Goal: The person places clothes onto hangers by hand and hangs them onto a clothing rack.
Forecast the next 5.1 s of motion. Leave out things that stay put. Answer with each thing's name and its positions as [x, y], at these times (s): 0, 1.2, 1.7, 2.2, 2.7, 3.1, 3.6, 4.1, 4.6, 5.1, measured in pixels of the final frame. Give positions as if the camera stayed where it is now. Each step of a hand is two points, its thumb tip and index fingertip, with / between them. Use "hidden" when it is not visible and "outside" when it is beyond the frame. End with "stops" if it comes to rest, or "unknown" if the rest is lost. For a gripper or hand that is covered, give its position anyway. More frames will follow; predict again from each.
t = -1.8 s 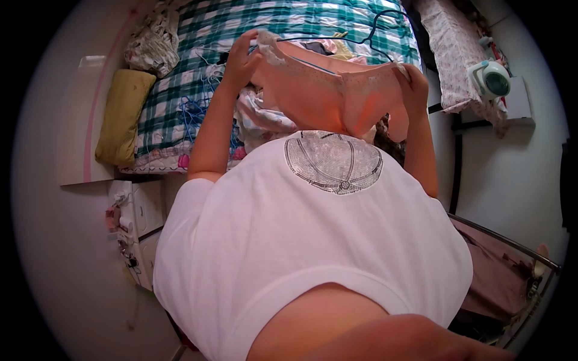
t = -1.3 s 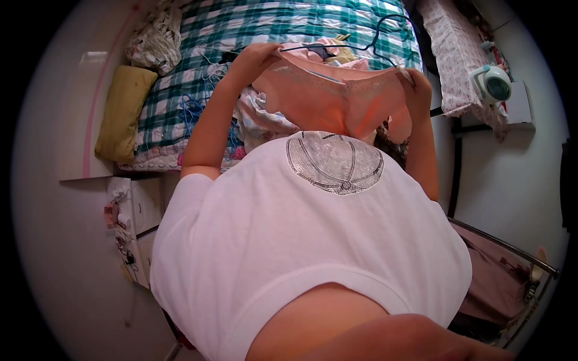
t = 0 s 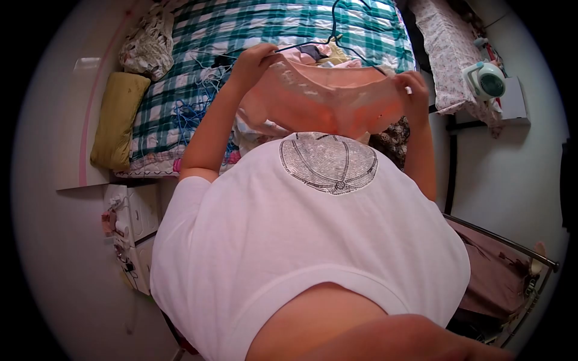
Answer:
pink lace-trimmed top: [323, 101] [314, 106] [320, 106] [324, 111] [327, 110] [331, 112] [334, 111] [325, 123] [344, 140] [390, 186]
blue wire hanger: [332, 42] [349, 50] [384, 60] [377, 68] [374, 70] [364, 62] [358, 59] [352, 77] [387, 148] [494, 202]
left hand: [279, 56]/[276, 48] [279, 60]/[277, 52] [274, 61]/[277, 60] [281, 59]/[283, 58] [288, 68]/[289, 69] [288, 63]/[287, 60] [293, 68]/[294, 63] [286, 73]/[288, 67] [307, 95]/[305, 73] [341, 121]/[344, 116]
right hand: [396, 80]/[398, 77] [378, 76]/[384, 84] [403, 85]/[407, 94] [405, 90]/[406, 99] [402, 91]/[405, 100] [398, 87]/[406, 98] [393, 83]/[398, 88] [393, 119]/[396, 122] [433, 172]/[430, 178] [473, 244]/[468, 244]

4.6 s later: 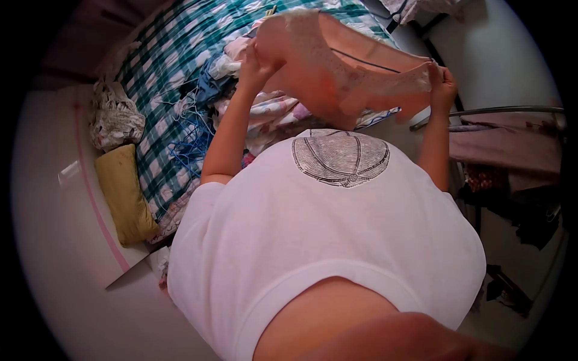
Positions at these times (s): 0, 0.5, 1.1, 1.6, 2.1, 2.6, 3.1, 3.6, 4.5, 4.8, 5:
pink lace-trimmed top: [339, 77] [418, 107] [495, 194] [501, 224] [510, 234] [519, 271] [532, 268] [539, 262] [541, 254] stops
blue wire hanger: [379, 65] [496, 66] [508, 173] [510, 214] [517, 241] [528, 268] [535, 272] [553, 255] [554, 244] stops
left hand: [282, 57]/[268, 41] [325, 64]/[325, 59] [471, 130]/[480, 117] [501, 191]/[500, 189] [510, 219]/[509, 217] [516, 264]/[516, 263] [525, 271]/[528, 271] [538, 250]/[541, 250] [537, 248]/[541, 248] [532, 248]/[536, 248] [521, 247]/[527, 246]
right hand: [430, 63]/[431, 71] [501, 112]/[496, 115] [502, 201]/[499, 204] [497, 237]/[495, 241] [502, 248]/[503, 250] [511, 255]/[516, 261] [518, 268]/[521, 265] [541, 256]/[544, 252] [542, 245]/[545, 243] [536, 247]/[540, 246] [525, 245]/[530, 243]

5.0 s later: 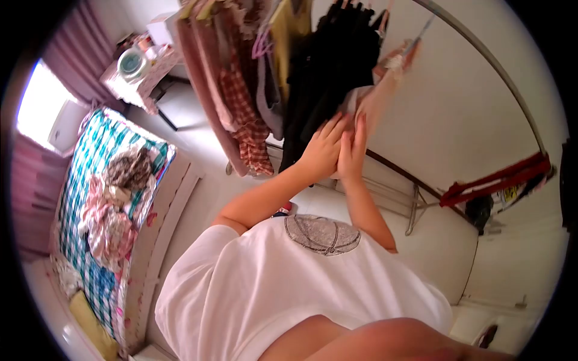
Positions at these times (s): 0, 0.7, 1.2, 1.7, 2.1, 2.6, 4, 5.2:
pink lace-trimmed top: [379, 95] [301, 164] hidden hidden hidden hidden hidden hidden
pink elastic-waist shorts: hidden hidden hidden hidden hidden [69, 219] [75, 210] [78, 205]
left hand: [343, 151]/[352, 129] [167, 217]/[143, 206] [111, 261]/[92, 259] [104, 252]/[90, 252] [101, 238]/[91, 237] [89, 239]/[81, 237] [88, 220]/[81, 217] [94, 211]/[95, 210]
right hand: [345, 134]/[361, 116] [167, 212]/[157, 184] [113, 256]/[98, 239] [106, 241]/[95, 227] [103, 211]/[96, 198] [96, 216]/[90, 204] [97, 200]/[94, 194] [93, 212]/[94, 212]

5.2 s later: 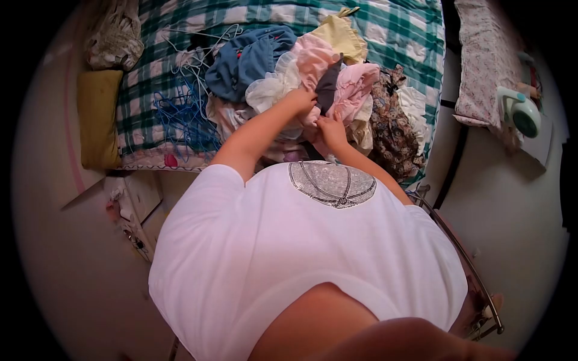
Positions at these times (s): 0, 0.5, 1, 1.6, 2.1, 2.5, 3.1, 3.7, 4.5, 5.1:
pink elastic-waist shorts: [314, 77] [323, 93] [326, 154] [343, 223] [343, 218] [357, 199] [362, 235] [332, 211] [325, 245] [327, 218]
left hand: [315, 104]/[314, 97] [328, 115]/[325, 112] [302, 140]/[298, 131] [278, 164]/[280, 158] [323, 170]/[325, 159] [298, 142]/[302, 130] [297, 198]/[311, 195] [274, 158]/[279, 148] [255, 191]/[252, 187] [262, 161]/[260, 152]
right hand: [321, 126]/[318, 123] [340, 119]/[344, 101] [347, 150]/[347, 144] [410, 209]/[418, 205] [382, 196]/[384, 189] [422, 184]/[423, 177] [453, 202]/[453, 191] [422, 175]/[417, 164] [413, 207]/[404, 192] [407, 177]/[409, 168]

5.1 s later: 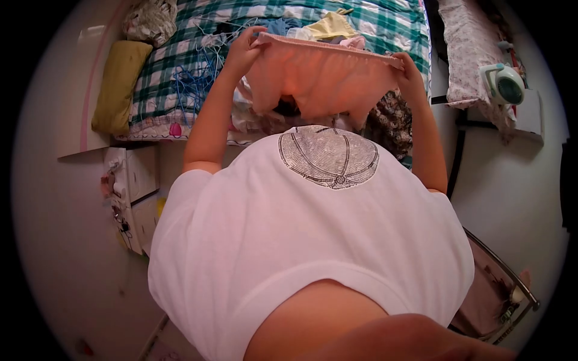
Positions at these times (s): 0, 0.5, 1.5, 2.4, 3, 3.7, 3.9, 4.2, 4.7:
pink elastic-waist shorts: [321, 79] [323, 75] [223, 60] [238, 55] [245, 54] [238, 52] [245, 59] [253, 72] [237, 73]
blue wire hanger: hidden hidden hidden hidden [202, 86] [204, 64] [209, 65] [217, 72] [222, 83]
left hand: [268, 41]/[267, 39] [266, 57]/[275, 57] [259, 72]/[272, 61] [228, 103]/[226, 106] [222, 92]/[215, 94] [229, 50]/[232, 49] [233, 54]/[234, 53] [242, 69]/[244, 68] [254, 86]/[261, 85]
right hand: [391, 66]/[390, 59] [389, 71]/[377, 71] [276, 70]/[282, 60] [279, 75]/[281, 68] [286, 77]/[289, 71] [287, 70]/[289, 63] [294, 74]/[296, 66] [298, 85]/[300, 77] [245, 77]/[244, 84]

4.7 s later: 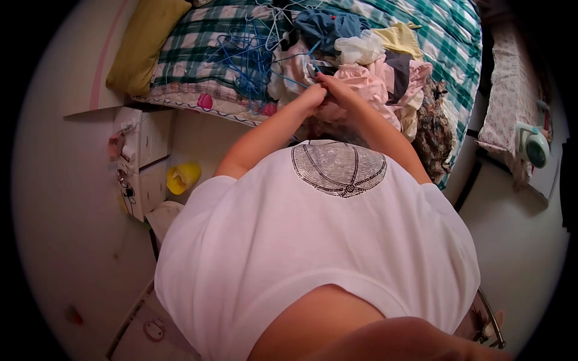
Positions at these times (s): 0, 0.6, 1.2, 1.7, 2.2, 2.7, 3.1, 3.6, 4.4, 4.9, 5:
pink elastic-waist shorts: [363, 92] [363, 92] [363, 92] [363, 92] [363, 92] [363, 92] [387, 106] [406, 116] [395, 136] [416, 165] [415, 164]
blue wire hanger: [289, 74] [331, 72] [317, 76] [338, 73] [381, 95] [415, 117] [439, 119] [421, 105] [444, 121] [451, 120] [447, 118]
left hand: [326, 89]/[332, 89] [314, 77]/[314, 79] [310, 75]/[311, 74] [315, 71]/[306, 57] [338, 70]/[338, 64] [363, 71]/[361, 65] [354, 73]/[357, 67] [367, 84]/[376, 85] [345, 72]/[344, 71] [366, 57]/[368, 57] [370, 62]/[371, 63]
right hand: [318, 75]/[314, 82] [345, 82]/[340, 77] [335, 101]/[326, 90] [365, 105]/[355, 95] [419, 124]/[420, 115] [446, 111]/[437, 114] [452, 124]/[447, 124] [398, 111]/[405, 97] [425, 113]/[426, 108] [447, 124]/[449, 124] [445, 125]/[443, 122]

